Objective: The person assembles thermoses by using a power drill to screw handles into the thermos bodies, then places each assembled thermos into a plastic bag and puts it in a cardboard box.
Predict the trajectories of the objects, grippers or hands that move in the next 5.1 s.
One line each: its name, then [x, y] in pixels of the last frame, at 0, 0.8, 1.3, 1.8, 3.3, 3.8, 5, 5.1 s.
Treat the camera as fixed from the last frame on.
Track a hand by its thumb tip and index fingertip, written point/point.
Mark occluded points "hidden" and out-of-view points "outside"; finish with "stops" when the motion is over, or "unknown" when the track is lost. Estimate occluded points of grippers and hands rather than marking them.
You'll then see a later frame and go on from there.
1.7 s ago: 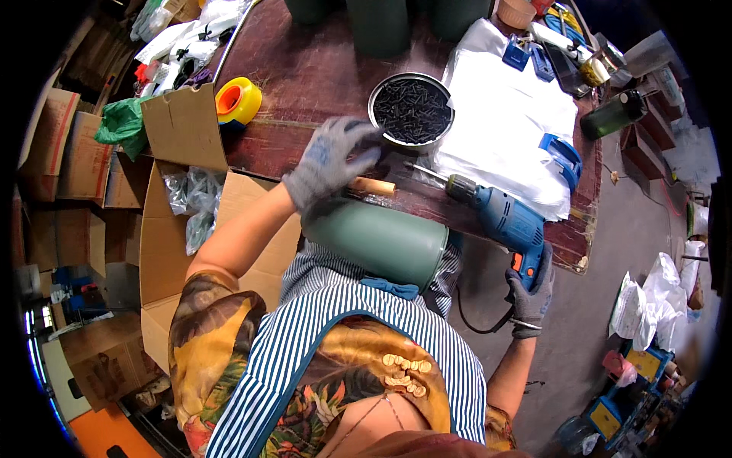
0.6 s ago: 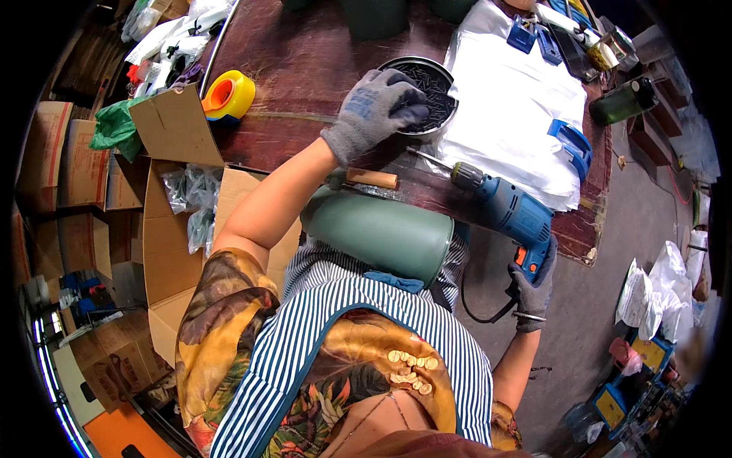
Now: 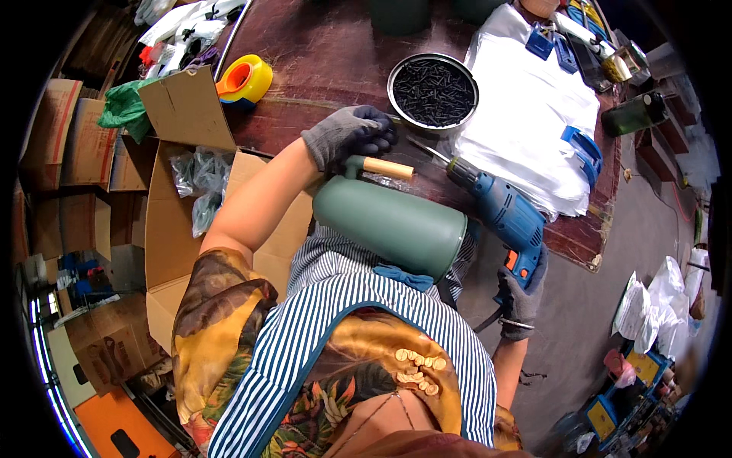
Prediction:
blue power drill: [509, 215] [507, 213] [506, 210] [534, 241] [516, 232] [566, 215] [573, 220] [573, 220]
green thermos with wooden handle: [390, 223] [390, 223] [390, 223] [393, 229] [391, 215] [363, 213] [402, 200] [402, 200]
small black screw: hidden [404, 132] [401, 129] [426, 189] hidden hidden hidden hidden
left hand: [386, 120]/[393, 124] [395, 125]/[398, 124] [394, 119]/[392, 105] [386, 188]/[398, 161] [381, 159]/[389, 138] [400, 200]/[394, 179] [509, 120]/[509, 95] [490, 87]/[483, 72]
right hand: [503, 271]/[537, 247] [498, 269]/[536, 246] [541, 246]/[509, 240] [572, 262]/[546, 262] [538, 259]/[527, 247] [593, 230]/[605, 211] [529, 114]/[530, 112] [544, 110]/[542, 108]

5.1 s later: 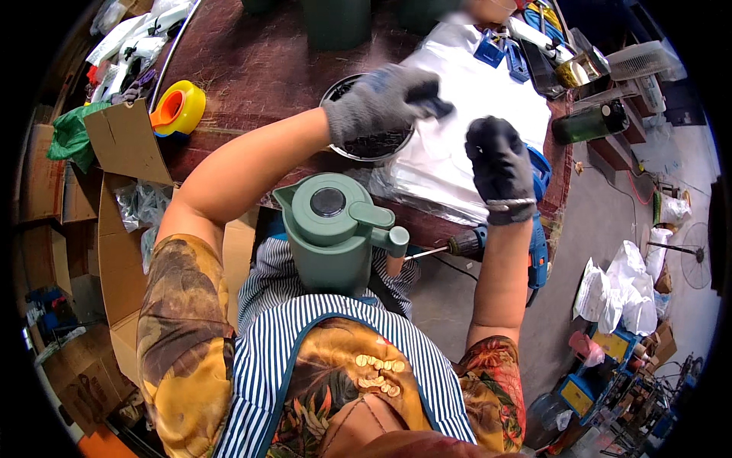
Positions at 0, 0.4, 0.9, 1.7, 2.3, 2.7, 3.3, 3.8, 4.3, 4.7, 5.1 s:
blue power drill: [534, 238] [534, 238] [534, 238] [534, 238] [534, 238] [534, 238] [534, 238] [534, 238] [508, 225] [497, 232] [475, 231]
green thermos with wooden handle: [332, 236] [332, 236] [332, 236] [332, 236] [323, 268] [97, 293] [142, 230] [106, 256] hidden hidden hidden
green thermos with wooden handle: [336, 23] [336, 23] [336, 23] [336, 23] [336, 23] [336, 23] [336, 23] outside [231, 63] [263, 236] [325, 254]
clear plastic bag: [455, 114] [397, 86] [407, 110] [345, 210] [329, 262] [93, 295] [138, 230] [105, 254] hidden hidden hidden
left hand: [428, 109]/[421, 92] [396, 88]/[401, 83] [372, 77]/[385, 60] [282, 275]/[288, 263] [366, 220]/[380, 194] [78, 300]/[66, 283] [142, 220]/[137, 215] outside [243, 26]/outside [196, 213]/[176, 171] [270, 225]/[251, 185]
right hand: [488, 133]/[485, 129] [416, 108]/[434, 92] [479, 173]/[462, 155] [388, 295]/[386, 283] [394, 306]/[390, 289] [349, 262]/[342, 246] [340, 282]/[338, 263] [416, 278]/[416, 255] [518, 262]/[549, 244] [492, 285]/[517, 270] [470, 285]/[502, 269]

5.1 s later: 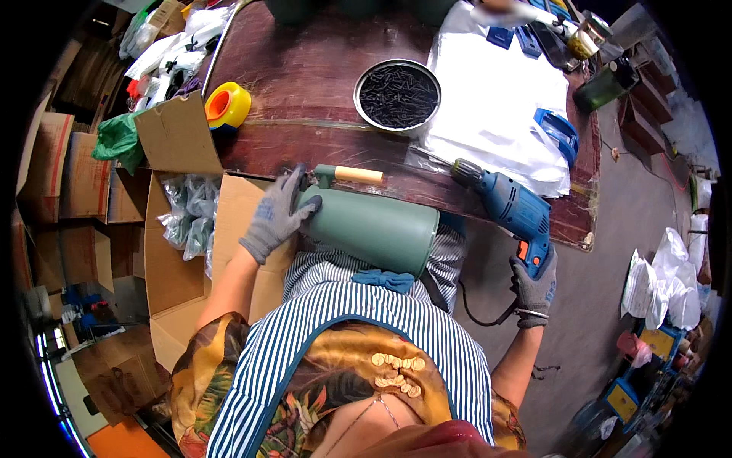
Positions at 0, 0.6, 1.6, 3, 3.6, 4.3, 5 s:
blue power drill: [515, 207] [515, 214] [483, 204] [524, 231] [496, 221] [512, 214] [540, 189]
green thermos with wooden handle: [368, 228] [367, 230] [367, 230] [370, 237] [359, 222] [368, 247] [367, 202]
small black screw: hidden hidden [360, 148] [406, 201] hidden hidden hidden
left hand: [315, 202]/[297, 167] [418, 94]/[420, 80] [355, 148]/[364, 144] [352, 190]/[364, 159] [317, 137]/[341, 138] [359, 208]/[357, 179] [419, 237]/[445, 217]
right hand: [514, 260]/[545, 245] [514, 264]/[544, 247] [483, 258]/[516, 239] [559, 248]/[538, 255] [538, 223]/[506, 238] [540, 235]/[535, 222] [517, 139]/[529, 120]

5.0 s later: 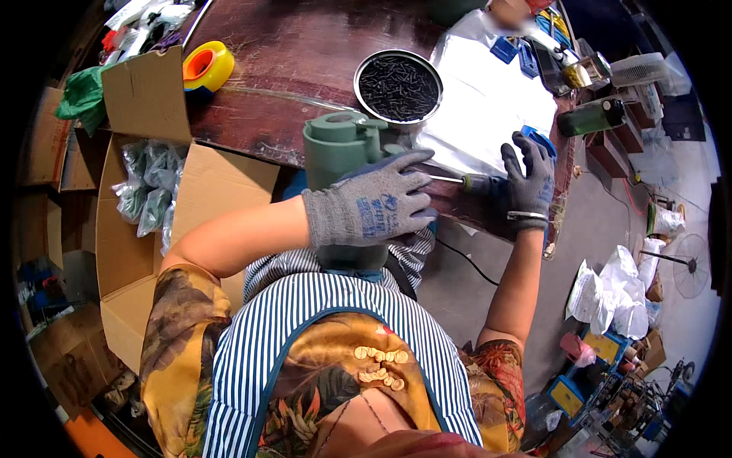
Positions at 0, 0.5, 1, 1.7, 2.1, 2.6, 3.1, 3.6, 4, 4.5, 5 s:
blue power drill: [506, 195] [506, 195] [506, 195] [506, 195] [506, 195] [506, 195] [506, 195] [506, 195] [516, 200] [491, 208] [486, 211]
green thermos with wooden handle: [345, 189] [360, 193] [360, 193] [360, 193] [342, 204] [148, 302] [156, 264] [156, 264] [156, 264] [156, 264] hidden
green thermos with wooden handle: hidden hidden hidden hidden outside outside outside outside [241, 73] [340, 216] [342, 218]
clear plastic bag: hidden [490, 104] [442, 99] [359, 187] [338, 207] [135, 305] [154, 262] [154, 262] [154, 262] [154, 262] hidden
left hand: [401, 232]/[429, 215] [443, 94]/[434, 61] [399, 66]/[410, 43] [272, 213]/[284, 195] [374, 168]/[387, 158] [153, 283]/[154, 273] [166, 179]/[155, 170] outside [171, 86]/[170, 72] [279, 227]/[277, 211] [374, 73]/[370, 59]
right hand: [503, 150]/[518, 135] [511, 109]/[509, 104] [490, 143]/[475, 130] [406, 285]/[409, 277] [406, 277]/[408, 263] [401, 242]/[399, 228] [405, 247]/[404, 229] [522, 240]/[527, 231] [522, 245]/[551, 223] [489, 257]/[516, 244] [477, 264]/[508, 251]

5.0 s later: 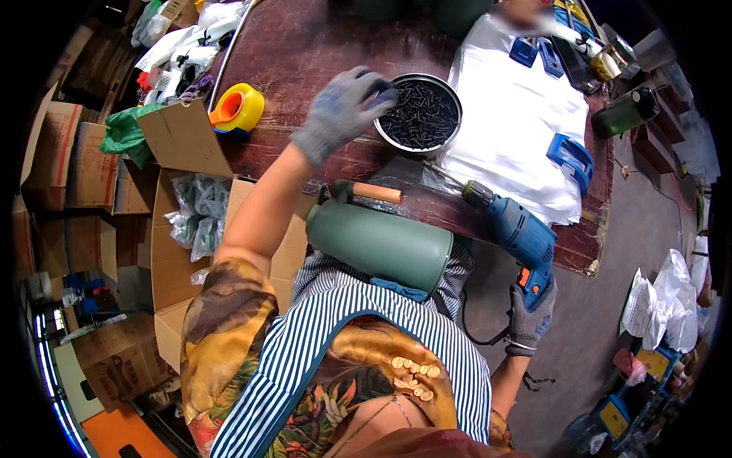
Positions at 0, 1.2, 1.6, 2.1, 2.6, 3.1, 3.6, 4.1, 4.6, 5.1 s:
blue power drill: [522, 232] [480, 222] [481, 223] [484, 223] [481, 222] [530, 250] [511, 238] [502, 235] [554, 228] [552, 216]
green thermos with wooden handle: [380, 244] [380, 244] [380, 244] [380, 244] [380, 244] [383, 249] [378, 248] [377, 240] [370, 263] [400, 216]
small black screw: hidden hidden [367, 157] [369, 156] [368, 156] [421, 202] hidden hidden hidden hidden
left hand: [392, 103]/[386, 88] [352, 141]/[358, 135] [357, 152]/[365, 150] [359, 149]/[367, 148] [359, 153]/[366, 148] [369, 200]/[380, 182] [365, 167]/[378, 164] [364, 169]/[377, 175] [365, 231]/[359, 213] [449, 281]/[466, 278]
right hand: [516, 288]/[549, 273] [478, 279]/[510, 263] [477, 281]/[511, 266] [481, 282]/[515, 266] [515, 256]/[492, 252] [565, 276]/[540, 278] [549, 257]/[524, 263] [543, 246]/[516, 257] [576, 249]/[577, 239] [535, 122]/[550, 115]

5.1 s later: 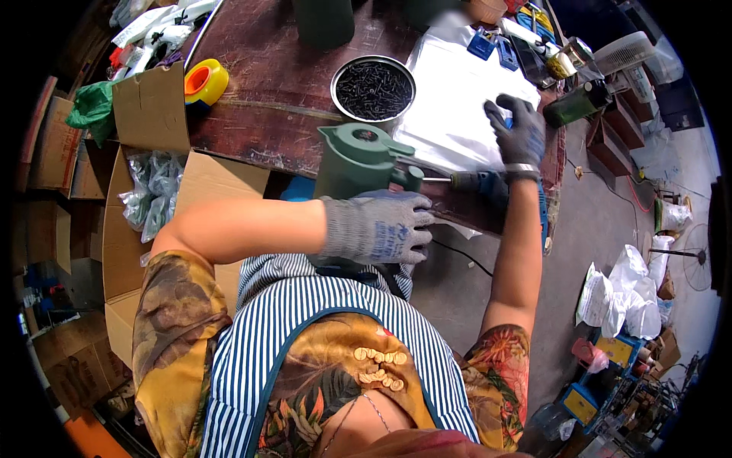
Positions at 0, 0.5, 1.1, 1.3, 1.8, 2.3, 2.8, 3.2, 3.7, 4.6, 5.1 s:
green thermos with wooden handle: [352, 189] [367, 191] [367, 191] [367, 191] [367, 191] [367, 191] [367, 191] [367, 191] [331, 225] [213, 220] [161, 262]
clear plastic bag: hidden [473, 104] [494, 108] [495, 94] [475, 107] [482, 114] [365, 153] [329, 180] [355, 218] [266, 209] [163, 260]
left hand: [401, 249]/[418, 246] [455, 96]/[450, 87] [485, 97]/[482, 100] [482, 84]/[479, 85] [476, 111]/[482, 105] [450, 71]/[455, 74] [289, 189]/[299, 173] [259, 245]/[273, 230] [374, 197]/[390, 186] [209, 185]/[221, 156] [182, 238]/[179, 240]
right hand: [487, 106]/[503, 102] [501, 94]/[497, 93] [520, 95]/[513, 98] [534, 98]/[518, 95] [489, 110]/[498, 101] [537, 148]/[528, 135] [422, 224]/[427, 214] [378, 286]/[377, 274] [399, 299]/[400, 284] [378, 256]/[371, 242] [345, 237]/[337, 217]

